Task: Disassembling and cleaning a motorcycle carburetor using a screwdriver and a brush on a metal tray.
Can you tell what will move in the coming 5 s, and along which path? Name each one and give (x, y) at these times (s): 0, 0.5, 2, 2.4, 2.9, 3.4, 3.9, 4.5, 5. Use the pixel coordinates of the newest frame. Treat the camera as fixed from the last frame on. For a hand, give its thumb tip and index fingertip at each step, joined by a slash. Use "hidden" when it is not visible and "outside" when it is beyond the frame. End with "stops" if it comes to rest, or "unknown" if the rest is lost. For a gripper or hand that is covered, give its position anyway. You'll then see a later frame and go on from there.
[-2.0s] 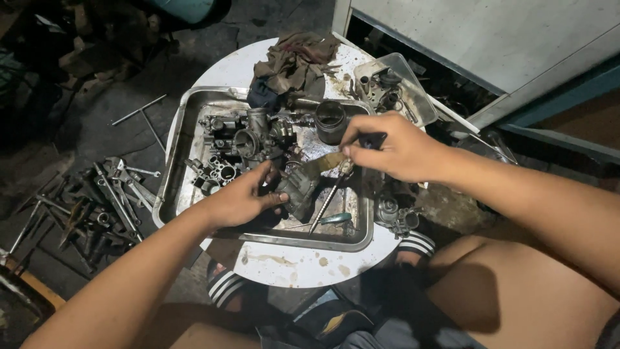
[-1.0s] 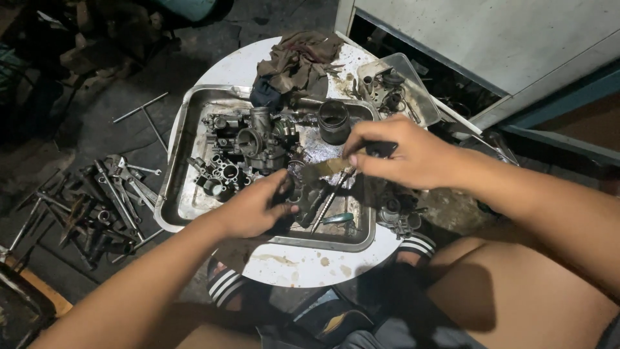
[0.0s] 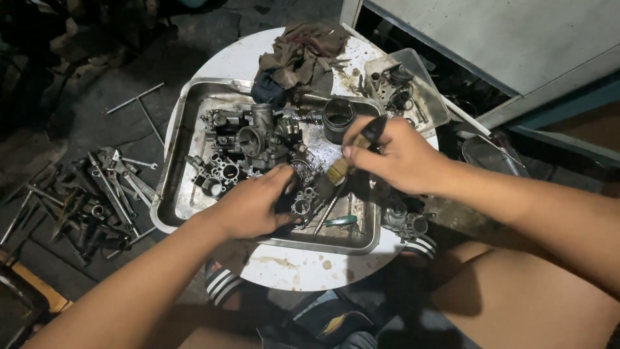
paint brush with tan and black handle: (347, 163) (330, 168) (350, 200) (372, 143) (347, 158) (340, 151) (341, 162) stops
large screwdriver with yellowish handle: (335, 198) (335, 198) (335, 198) (335, 198) (335, 198) (335, 198) (335, 198) (365, 138) (349, 132)
left hand: (292, 224)/(292, 193) (264, 178)/(273, 173) (297, 202)/(308, 197) (304, 206)/(315, 188) (302, 206)/(314, 175) (299, 207)/(313, 171) (287, 191)/(294, 151) (293, 219)/(301, 165) (308, 186)/(320, 180)
right hand: (345, 156)/(338, 152) (372, 181)/(359, 182) (381, 197)/(372, 193) (406, 144)/(396, 136) (366, 165)/(357, 151) (373, 182)/(352, 164) (370, 171)/(349, 158) (392, 119)/(387, 79) (365, 124)/(368, 74)

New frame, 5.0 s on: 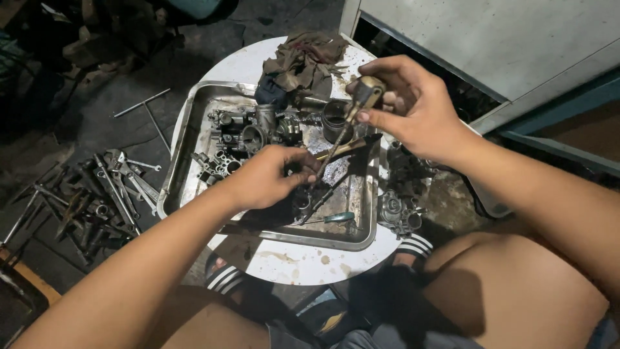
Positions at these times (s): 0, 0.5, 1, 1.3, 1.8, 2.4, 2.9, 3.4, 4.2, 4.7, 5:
large screwdriver with yellowish handle: (347, 126) (333, 133) (332, 132) (332, 133) (330, 139) (326, 148) (325, 147) (328, 144) (328, 145) (327, 149) (321, 153)
left hand: (309, 179)/(320, 174) (306, 184)/(318, 170) (304, 183)/(315, 179) (305, 185)/(317, 175) (304, 188)/(319, 182) (314, 193)/(320, 184) (320, 194)/(320, 183) stops
right hand: (361, 118)/(364, 72) (343, 125)/(344, 82) (341, 131)/(342, 84) (341, 132)/(341, 86) (336, 139)/(339, 96) (335, 152)/(336, 119) (343, 141)/(335, 123) (340, 140)/(339, 117) (340, 141)/(337, 116) (337, 146)/(338, 126) (344, 149)/(335, 126)

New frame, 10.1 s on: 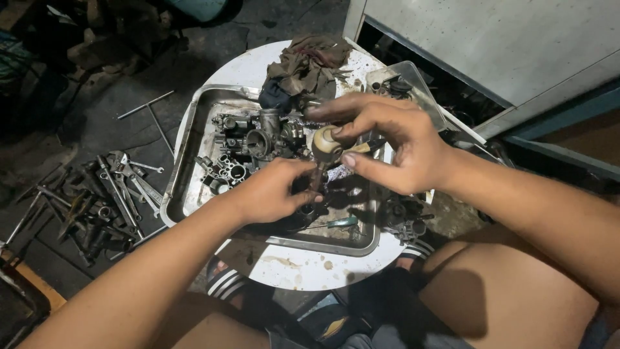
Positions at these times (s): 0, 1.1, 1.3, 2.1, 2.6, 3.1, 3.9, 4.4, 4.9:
right hand: (339, 159)/(341, 143) (336, 165)/(341, 143) (336, 167)/(340, 141) (334, 165)/(327, 141) (334, 167)/(327, 139) (332, 163)/(339, 125) (332, 173)/(330, 142) (335, 166)/(334, 147) (333, 160)/(324, 144)

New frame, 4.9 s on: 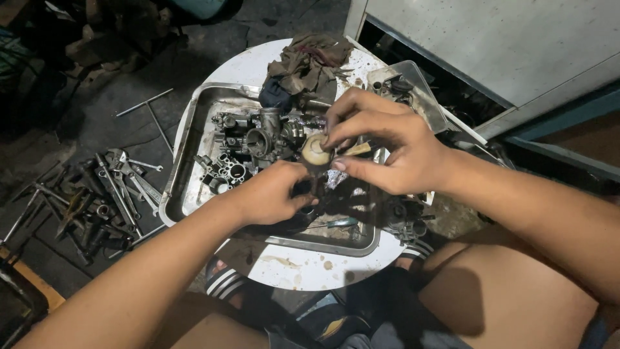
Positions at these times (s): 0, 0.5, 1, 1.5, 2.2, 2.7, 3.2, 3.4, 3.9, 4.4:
left hand: (314, 204)/(317, 198) (316, 202)/(330, 188) (315, 203)/(324, 195) (316, 204)/(328, 193) (314, 203)/(327, 186) (315, 204)/(326, 192) (314, 203)/(325, 189) (315, 203)/(326, 185) (315, 204)/(326, 194) (314, 204)/(323, 195)

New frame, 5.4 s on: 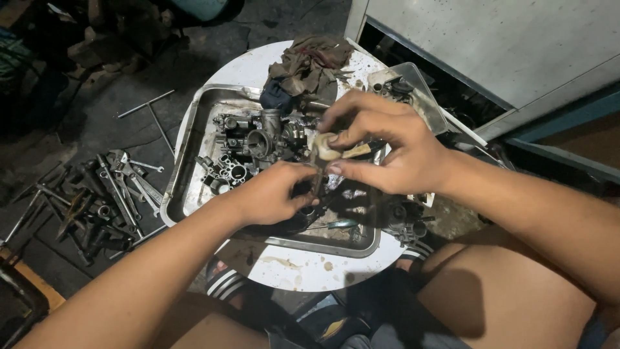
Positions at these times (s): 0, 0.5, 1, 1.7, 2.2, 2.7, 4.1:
large screwdriver with yellowish handle: (322, 167) (318, 167) (321, 165) (323, 171) (317, 172) (326, 181) (346, 156)
left hand: (315, 203)/(329, 181) (314, 205)/(325, 193) (315, 205)/(326, 193) (313, 205)/(324, 197) (304, 228)/(326, 176) (299, 226)/(318, 186) (300, 224)/(313, 186)
right hand: (333, 168)/(339, 150) (334, 170)/(336, 150) (332, 167)/(337, 150) (334, 176)/(339, 157) (331, 176)/(327, 154) (332, 190)/(314, 170) (347, 167)/(345, 129)

